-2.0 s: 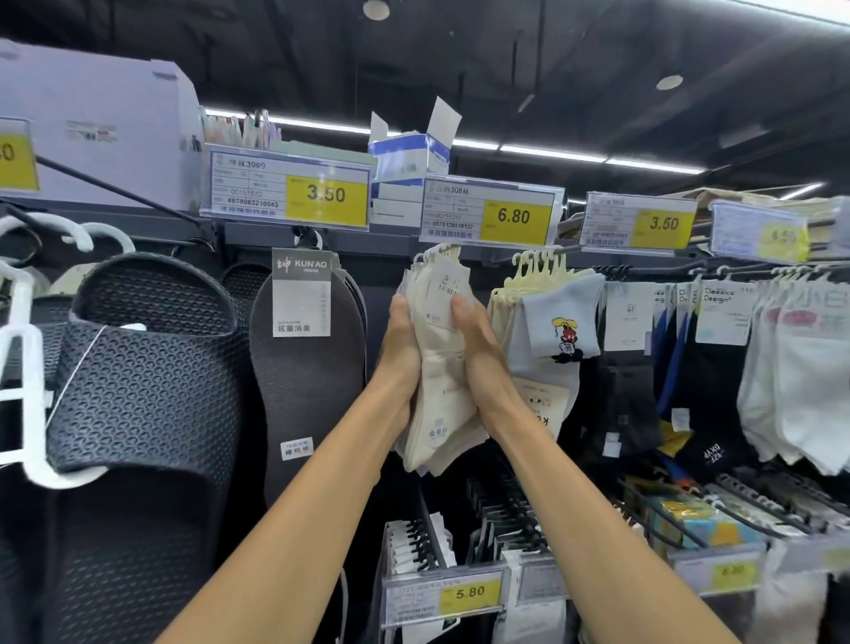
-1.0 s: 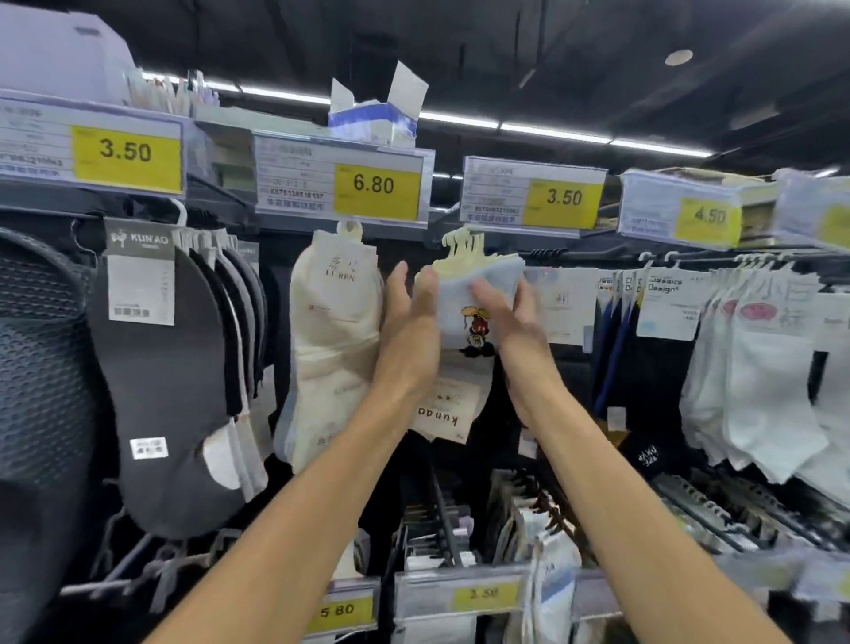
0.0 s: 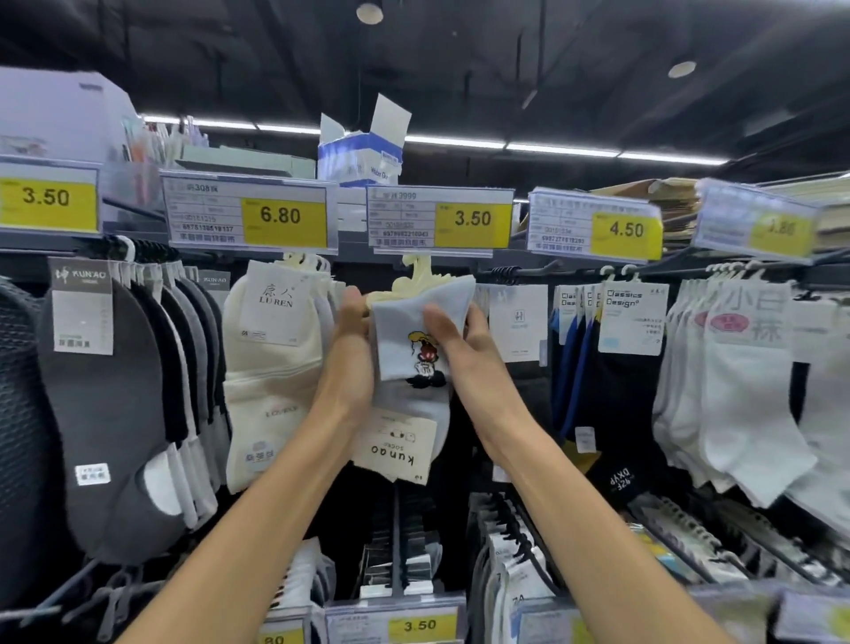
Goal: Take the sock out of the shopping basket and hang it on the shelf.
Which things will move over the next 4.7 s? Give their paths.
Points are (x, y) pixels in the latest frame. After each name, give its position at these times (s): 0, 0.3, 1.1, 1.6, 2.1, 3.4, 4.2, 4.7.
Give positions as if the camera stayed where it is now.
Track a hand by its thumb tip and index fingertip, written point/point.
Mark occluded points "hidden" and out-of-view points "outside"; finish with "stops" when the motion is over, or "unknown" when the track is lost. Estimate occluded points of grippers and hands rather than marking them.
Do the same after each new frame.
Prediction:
bunch of dark gray socks: (521, 372) (521, 372) (512, 389) (527, 398) (533, 407) stops
bunch of black Classics Design socks: (624, 385) (624, 385) (624, 385) (624, 385) (624, 385) (644, 407) (641, 397) (641, 397)
left hand: (351, 279)/(410, 304) (433, 379)/(457, 300) (472, 312)/(497, 327) (503, 328)/(503, 329) (592, 401)/(516, 333) (620, 300)/(634, 307) (748, 344)/(682, 300) (724, 327)/(702, 320)
right hand: (424, 305)/(430, 291) (528, 330)/(513, 304) (524, 314)/(521, 313) (536, 333)/(541, 312) (631, 388)/(629, 327) (647, 334)/(646, 313) (762, 338)/(777, 300) (728, 330)/(739, 312)

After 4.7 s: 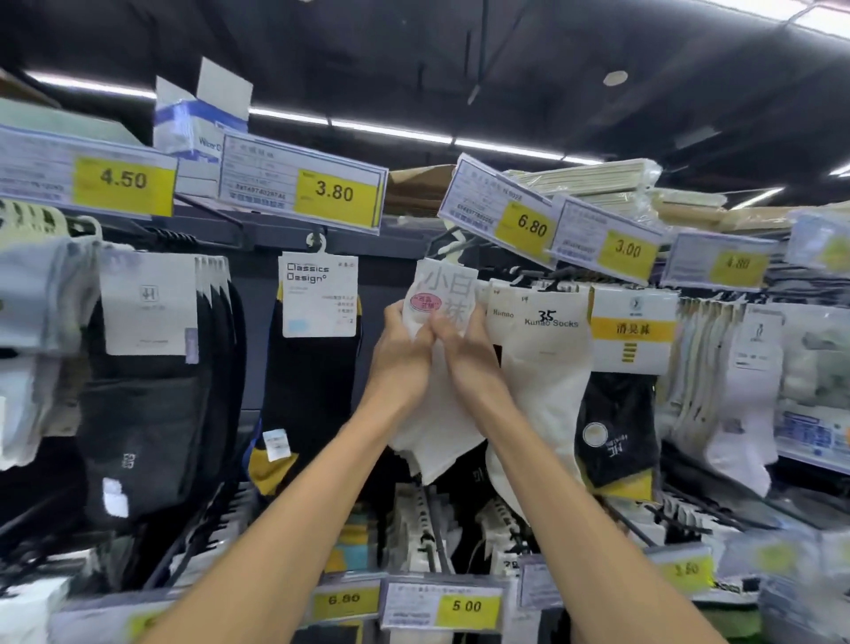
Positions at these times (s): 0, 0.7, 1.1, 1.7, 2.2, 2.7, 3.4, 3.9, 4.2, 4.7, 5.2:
bunch of white Kunao socks: (545, 385) (545, 385) (545, 385) (505, 386) (503, 386) (532, 401) stops
bunch of black socks in yellow and white packets: (624, 392) (624, 392) (624, 392) (624, 392) (624, 392) (624, 392) (624, 390) (594, 377) (614, 390) (671, 402) (650, 388)
bunch of off-white ankle socks with K label: hidden hidden hidden hidden hidden hidden hidden (684, 354) (684, 354) (684, 354) (669, 370)
left hand: (433, 310)/(420, 303) (433, 341)/(413, 296) (568, 410)/(575, 343) (500, 309)/(471, 298) (475, 304)/(485, 304) (509, 328)/(507, 323) (623, 339)/(571, 302) (546, 310)/(558, 317) (554, 317)/(584, 326) (634, 357)/(598, 326) (688, 384)/(673, 332)
right hand: (435, 313)/(442, 295) (461, 352)/(468, 308) (565, 351)/(572, 314) (512, 316)/(534, 289) (505, 316)/(505, 300) (545, 364)/(548, 321) (629, 341)/(629, 324) (606, 327)/(591, 316) (623, 330)/(596, 317) (655, 315)/(665, 298) (614, 326)/(604, 316)

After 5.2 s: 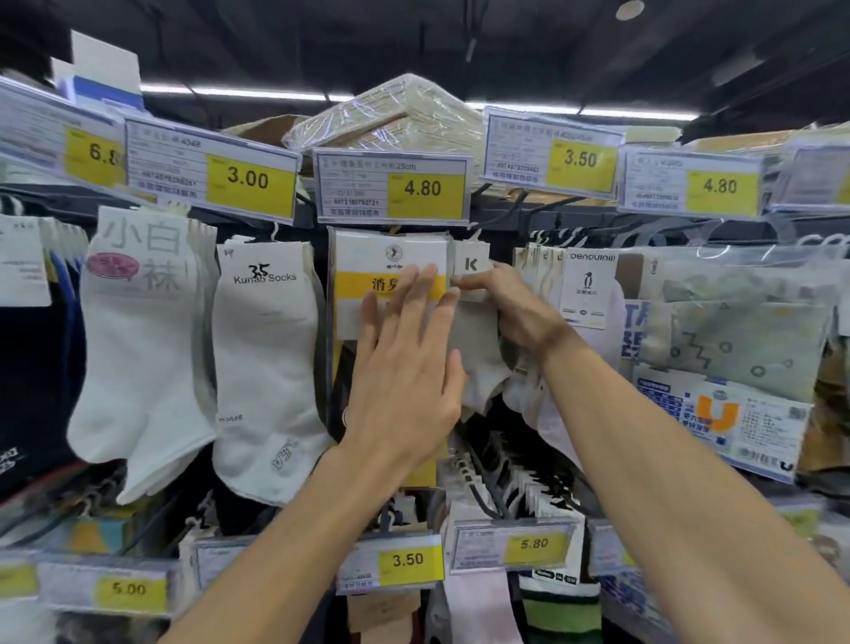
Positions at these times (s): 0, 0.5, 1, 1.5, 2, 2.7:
bunch of off-white ankle socks with K label: (478, 332) (483, 333) (506, 355) (494, 340) stops
bunch of pale lilac socks: (584, 339) (584, 339) (584, 339) (594, 349) (571, 356) (597, 361)
left hand: (453, 347)/(449, 286) (449, 350)/(444, 283) (473, 327)/(449, 271) (618, 303)/(577, 257) (545, 267)/(543, 274) (565, 289)/(545, 285)
right hand: (449, 285)/(449, 274) (457, 280)/(453, 271) (477, 283)/(486, 267) (614, 283)/(620, 256) (602, 258)/(561, 272) (616, 331)/(624, 304)

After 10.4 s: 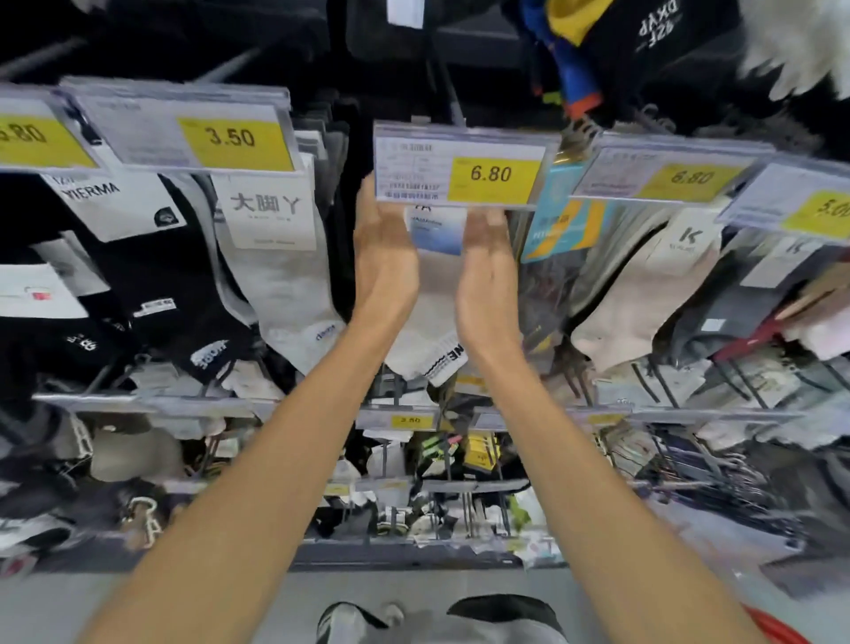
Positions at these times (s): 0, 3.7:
left hand: (383, 191)/(395, 168) (543, 398)/(537, 404)
right hand: (475, 220)/(455, 196) (561, 403)/(554, 400)

